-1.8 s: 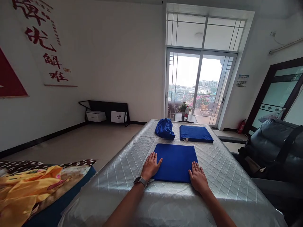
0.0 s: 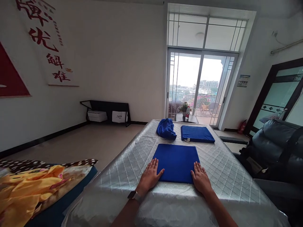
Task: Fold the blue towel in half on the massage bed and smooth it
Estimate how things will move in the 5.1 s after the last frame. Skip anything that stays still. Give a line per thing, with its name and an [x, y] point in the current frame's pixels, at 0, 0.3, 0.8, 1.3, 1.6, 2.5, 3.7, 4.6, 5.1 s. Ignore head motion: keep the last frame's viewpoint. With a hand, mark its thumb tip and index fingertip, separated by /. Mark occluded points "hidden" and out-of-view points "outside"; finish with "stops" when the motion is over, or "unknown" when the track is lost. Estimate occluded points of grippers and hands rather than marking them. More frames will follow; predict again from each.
left hand: [164, 170]/[158, 160] [164, 170]/[158, 160] [164, 170]/[158, 160] [169, 166]/[161, 159] [193, 164]/[190, 157] [163, 157]/[157, 152] [162, 156]/[157, 152] [184, 159]/[182, 152] [183, 151]/[180, 146]
right hand: [192, 172]/[194, 163] [192, 166]/[194, 159] [191, 162]/[194, 156] [192, 162]/[194, 155] [192, 162]/[194, 156] [191, 162]/[194, 155] [190, 151]/[192, 146] stops

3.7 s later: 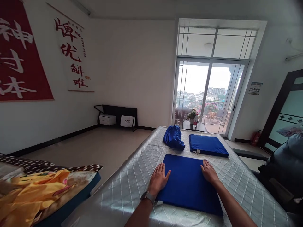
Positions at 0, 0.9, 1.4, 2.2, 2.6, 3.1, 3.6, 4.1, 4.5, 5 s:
left hand: [170, 171]/[165, 164] [195, 176]/[193, 167] [193, 165]/[190, 159] [175, 160]/[170, 155] [175, 160]/[170, 154] [174, 160]/[170, 155] [173, 163]/[172, 159] [205, 168]/[201, 162] [180, 163]/[177, 158] [176, 160]/[171, 156]

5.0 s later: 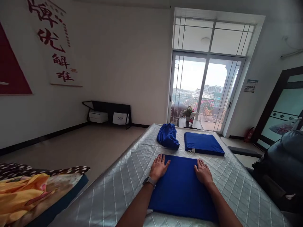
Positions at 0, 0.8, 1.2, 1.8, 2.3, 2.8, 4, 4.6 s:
left hand: [169, 162]/[164, 156] [169, 162]/[163, 156] [168, 162]/[163, 156] [195, 178]/[192, 168] [161, 174]/[156, 166] [161, 173]/[156, 165] [167, 183]/[163, 172] [161, 183]/[155, 171]
right hand: [195, 166]/[198, 160] [195, 173]/[198, 166] unknown

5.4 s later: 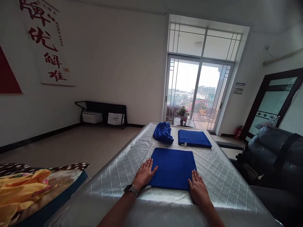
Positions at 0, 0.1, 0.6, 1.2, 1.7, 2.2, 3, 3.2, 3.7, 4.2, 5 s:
left hand: [156, 168]/[153, 160] [155, 167]/[153, 160] [188, 179]/[187, 170] [155, 177]/[152, 167] [156, 176]/[152, 166] [156, 176]/[151, 166] [191, 172]/[189, 166] [179, 168]/[176, 161] [160, 164]/[154, 158] stops
right hand: [190, 182]/[192, 173] [190, 182]/[192, 172] [191, 182]/[192, 173] [190, 182]/[192, 172] [191, 181]/[192, 172] [188, 170]/[191, 163] [190, 171]/[191, 164] [190, 171]/[191, 164] [189, 171]/[191, 164] [188, 166]/[190, 161] [186, 156]/[188, 152]

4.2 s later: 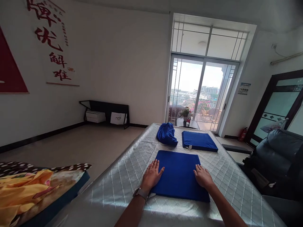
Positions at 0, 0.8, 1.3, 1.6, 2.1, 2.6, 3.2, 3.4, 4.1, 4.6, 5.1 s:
left hand: [164, 168]/[158, 161] [163, 168]/[158, 161] [197, 166]/[194, 159] [191, 161]/[187, 155] [170, 156]/[164, 151] [169, 156]/[164, 151] [169, 156]/[164, 151] [172, 155]/[167, 150] [171, 157]/[166, 152] [168, 156]/[163, 152] [168, 156]/[163, 152]
right hand: [194, 171]/[196, 165] [192, 160]/[194, 156] [193, 162]/[194, 156] [192, 161]/[194, 156] [192, 160]/[194, 156] [192, 158]/[194, 154] [192, 160]/[194, 155] [192, 160]/[194, 155] [193, 160]/[194, 155] [193, 160]/[194, 155] [193, 166]/[195, 160]

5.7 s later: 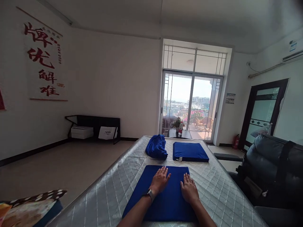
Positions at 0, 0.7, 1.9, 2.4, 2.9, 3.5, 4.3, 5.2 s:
left hand: [170, 175]/[169, 169] [150, 185]/[150, 177] [185, 196]/[184, 186] [149, 201]/[149, 190] [149, 202]/[145, 189] [151, 201]/[147, 189] [163, 213]/[161, 197] [150, 212]/[142, 194]
right hand: [182, 183]/[185, 175] [182, 183]/[184, 175] [184, 201]/[184, 188] [182, 198]/[185, 187] [182, 201]/[184, 190] [182, 207]/[185, 195] stops

